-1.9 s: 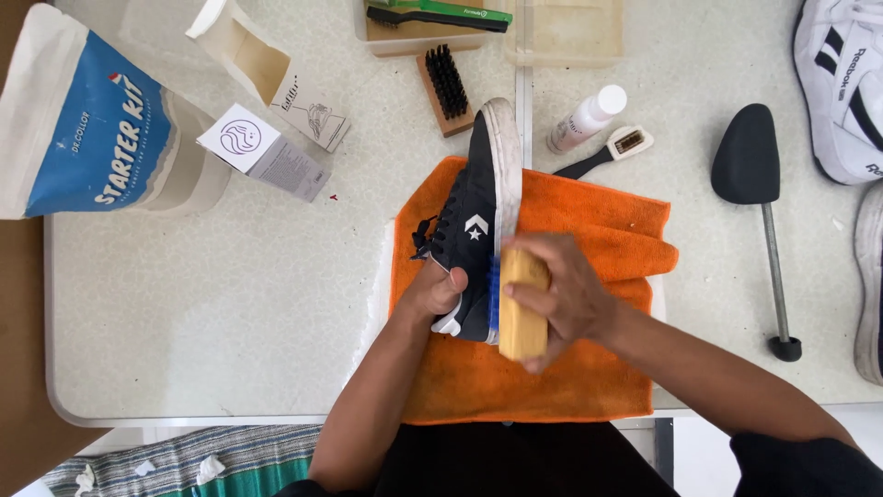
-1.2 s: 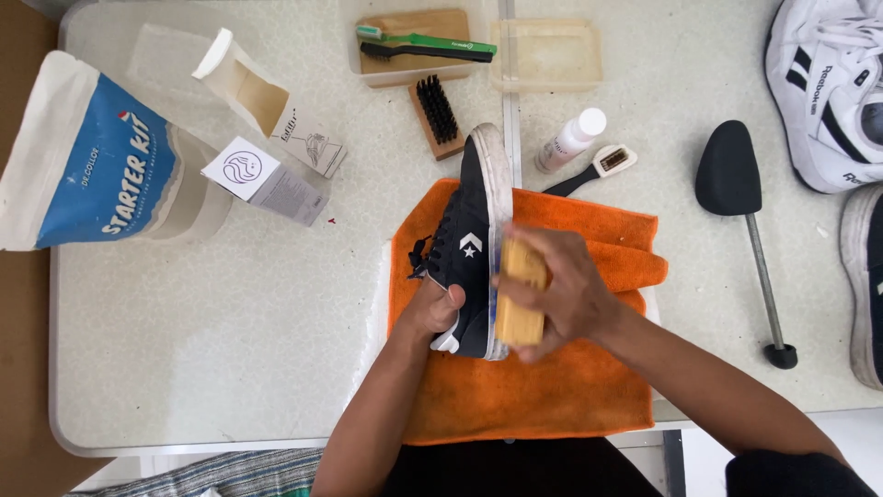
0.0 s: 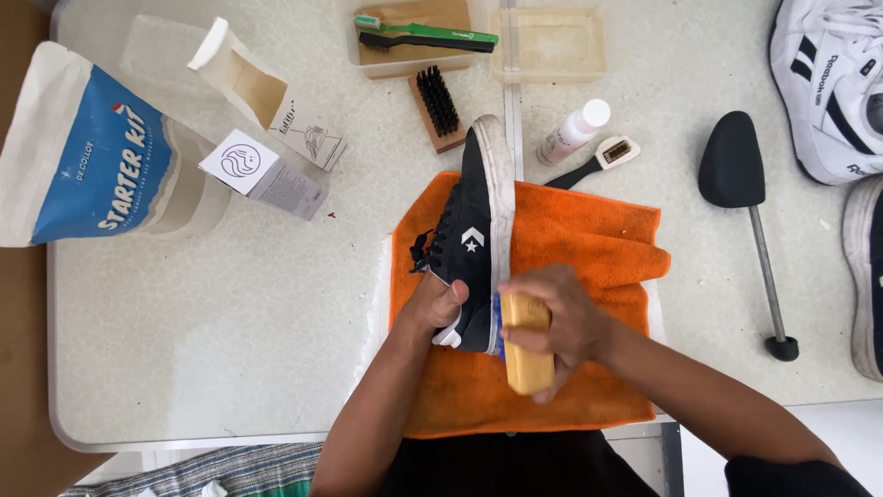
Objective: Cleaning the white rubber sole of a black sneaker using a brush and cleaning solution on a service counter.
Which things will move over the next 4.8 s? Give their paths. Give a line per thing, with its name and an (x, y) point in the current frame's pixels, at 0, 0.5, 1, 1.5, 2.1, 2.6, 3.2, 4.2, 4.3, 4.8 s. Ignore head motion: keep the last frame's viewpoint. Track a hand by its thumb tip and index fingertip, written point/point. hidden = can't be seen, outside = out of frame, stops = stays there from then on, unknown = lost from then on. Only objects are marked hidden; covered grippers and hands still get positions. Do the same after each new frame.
wooden brush with blue bristles: (524, 341) (529, 279) (515, 304) (526, 361) (534, 308) (535, 305) (525, 350) (529, 308) (522, 356) (515, 357)
left hand: (464, 280)/(496, 240) (474, 283)/(505, 240) (476, 279)/(502, 242) (468, 275)/(494, 245) (480, 262)/(501, 249) (477, 261)/(495, 257) (469, 259)/(485, 259) (442, 241)/(475, 203) (438, 235)/(476, 219) (437, 237)/(494, 219)
right hand: (527, 388)/(502, 347) (519, 343)/(512, 271) (513, 381)/(491, 297) (535, 415)/(504, 371) (533, 375)/(519, 299) (528, 372)/(518, 300) (527, 409)/(502, 359) (517, 352)/(507, 301) (524, 410)/(501, 366) (514, 417)/(492, 365)

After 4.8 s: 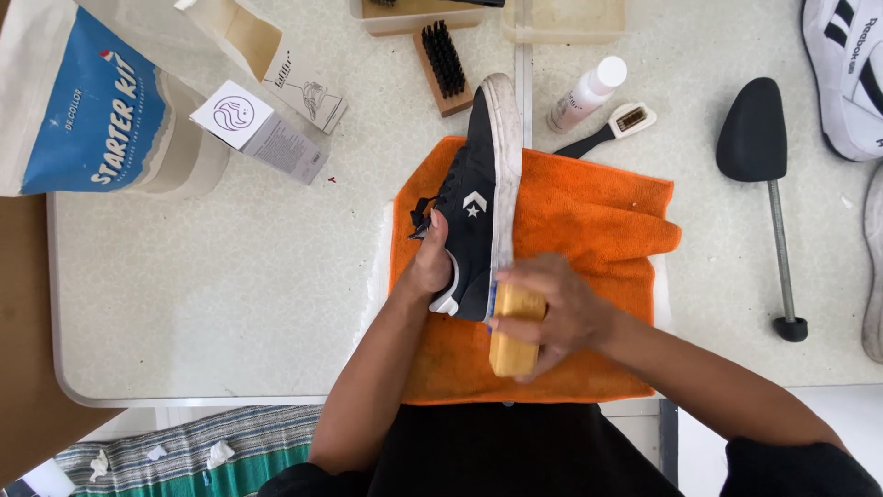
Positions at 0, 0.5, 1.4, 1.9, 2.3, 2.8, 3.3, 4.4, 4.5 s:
black sneaker with white sole: (477, 202) (481, 201) (477, 200) (476, 204) (478, 194) (473, 200) (473, 215) (487, 251) (485, 253)
wooden brush with blue bristles: (515, 326) (534, 250) (536, 229) (532, 237) (539, 218) (524, 172) (537, 136) (571, 265) (593, 204)
left hand: (439, 201)/(500, 184) (444, 199)/(512, 182) (474, 222)/(497, 210) (485, 252)/(496, 237) (481, 229)/(507, 218) (478, 229)/(504, 218) (467, 258)/(489, 213) (498, 353)/(494, 272) (498, 352)/(497, 284)
right hand: (512, 385)/(491, 333) (509, 313)/(519, 236) (517, 298)/(519, 221) (517, 304)/(515, 230) (519, 280)/(525, 207) (502, 234)/(504, 159) (510, 200)/(509, 116) (573, 338)/(545, 253) (572, 269)/(575, 185)

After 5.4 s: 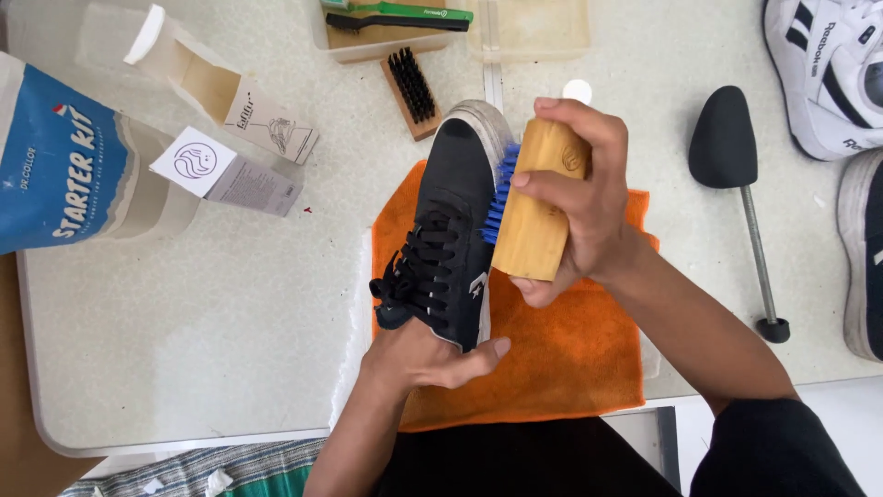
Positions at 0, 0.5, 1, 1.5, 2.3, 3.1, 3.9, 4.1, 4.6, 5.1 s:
black sneaker with white sole: (448, 235) (473, 317) (453, 317) (456, 316) (450, 327) (463, 332) (456, 332) (458, 336) (456, 333) (452, 328)
wooden brush with blue bristles: (537, 199) (545, 233) (523, 249) (516, 283) (485, 266) (498, 176) (498, 257) (513, 200) (515, 299) (509, 330)
left hand: (505, 342)/(489, 259) (514, 393)/(481, 302) (434, 427)/(435, 421) (449, 195)/(464, 193) (448, 206)/(484, 221) (461, 218)/(491, 225) (457, 223)/(485, 214) (459, 222)/(490, 228) (462, 221)/(489, 232) (458, 208)/(497, 212)
right hand: (517, 276)/(523, 182) (542, 295)/(530, 209) (514, 303)/(506, 228) (477, 316)/(474, 273) (489, 327)/(441, 264) (482, 235)/(464, 160) (495, 297)/(462, 226) (502, 256)/(484, 173) (535, 382)/(476, 295) (520, 399)/(486, 339)

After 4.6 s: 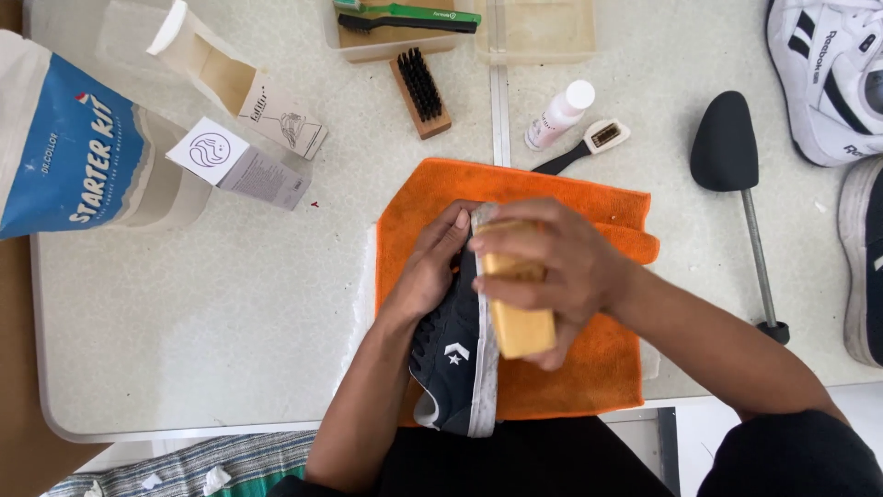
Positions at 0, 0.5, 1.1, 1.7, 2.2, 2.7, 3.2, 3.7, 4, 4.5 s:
wooden brush with blue bristles: (517, 290) (511, 321) (507, 302) (504, 302) (525, 270) (507, 271) (495, 255) (512, 204) (494, 227) (503, 196)
left hand: (466, 214)/(493, 226) (463, 201)/(501, 207) (462, 200)/(493, 207) (465, 193)/(497, 208) (464, 204)/(492, 211) (474, 208)/(479, 234) (465, 205)/(493, 200) (472, 210)/(491, 229) (476, 228)/(492, 231) (475, 206)/(476, 233)
right hand: (536, 371)/(479, 285) (521, 389)/(488, 329) (513, 381)/(486, 307) (496, 369)/(483, 312) (494, 323)/(497, 268) (510, 345)/(478, 269) (498, 330)/(461, 248) (507, 257)/(481, 192) (491, 281)/(451, 219) (498, 250)/(473, 195)

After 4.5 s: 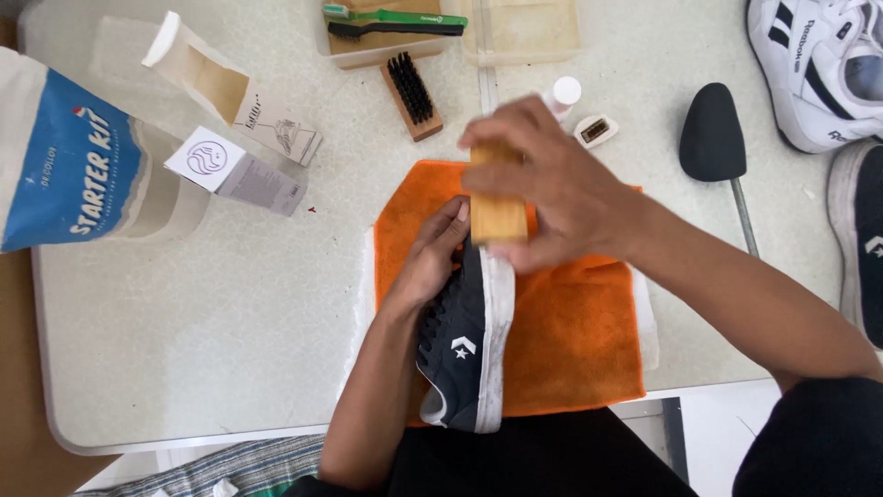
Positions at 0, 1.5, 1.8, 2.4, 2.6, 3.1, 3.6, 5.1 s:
black sneaker with white sole: (468, 322) (470, 326) (458, 332) (450, 293) (460, 307) (457, 293) (457, 289) (452, 303)
wooden brush with blue bristles: (497, 193) (526, 197) (526, 261) (500, 326) (508, 270) (505, 249) (497, 293) (489, 254)
left hand: (470, 205)/(472, 232) (479, 350)/(474, 212) (475, 345)/(478, 220) (449, 271)/(483, 202) (472, 267)/(482, 208) (470, 244)/(478, 195) (480, 253)/(480, 193) (471, 279)/(487, 207)
right hand: (493, 246)/(467, 193) (554, 219)/(525, 167) (509, 321)/(506, 262) (512, 403)/(475, 345) (508, 352)/(481, 281) (492, 322)/(466, 261) (489, 349)/(462, 315) (480, 306)/(460, 263)

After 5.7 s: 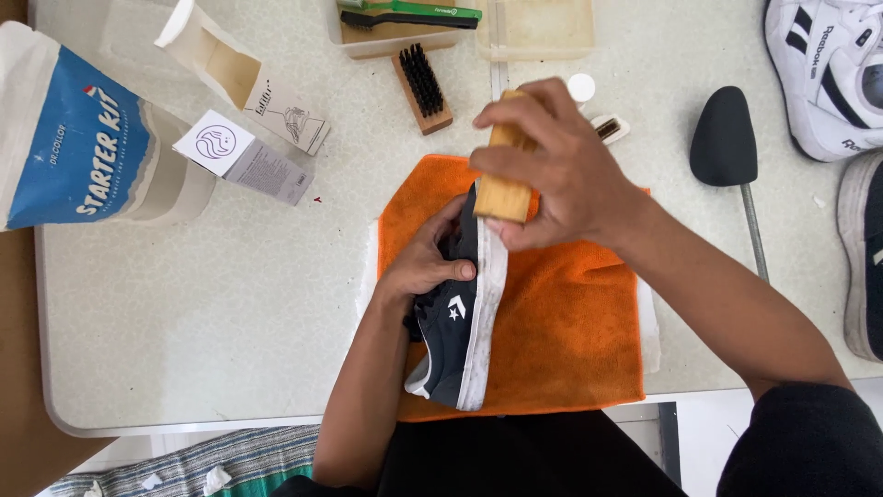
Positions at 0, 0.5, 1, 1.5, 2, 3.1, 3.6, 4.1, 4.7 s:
black sneaker with white sole: (462, 295) (461, 300) (463, 300) (486, 312) (487, 328) (462, 273) (456, 248) stops
wooden brush with blue bristles: (506, 160) (497, 228) (489, 201) (535, 201) (569, 175) (543, 265) (490, 297) (489, 276) (493, 308)
left hand: (471, 271)/(487, 194) (479, 277)/(486, 191) (477, 277)/(494, 197) (504, 307)/(502, 206) (500, 323)/(518, 213) (466, 227)/(482, 171) (463, 206)/(475, 148) (462, 214)/(473, 141) (465, 223)/(491, 157)
right hand: (488, 226)/(479, 166) (492, 292)/(469, 242) (484, 248)/(455, 203) (536, 246)/(493, 208) (567, 218)/(532, 156) (522, 356)/(509, 277) (482, 359)/(459, 313) (476, 340)/(454, 288) (483, 374)/(467, 313)

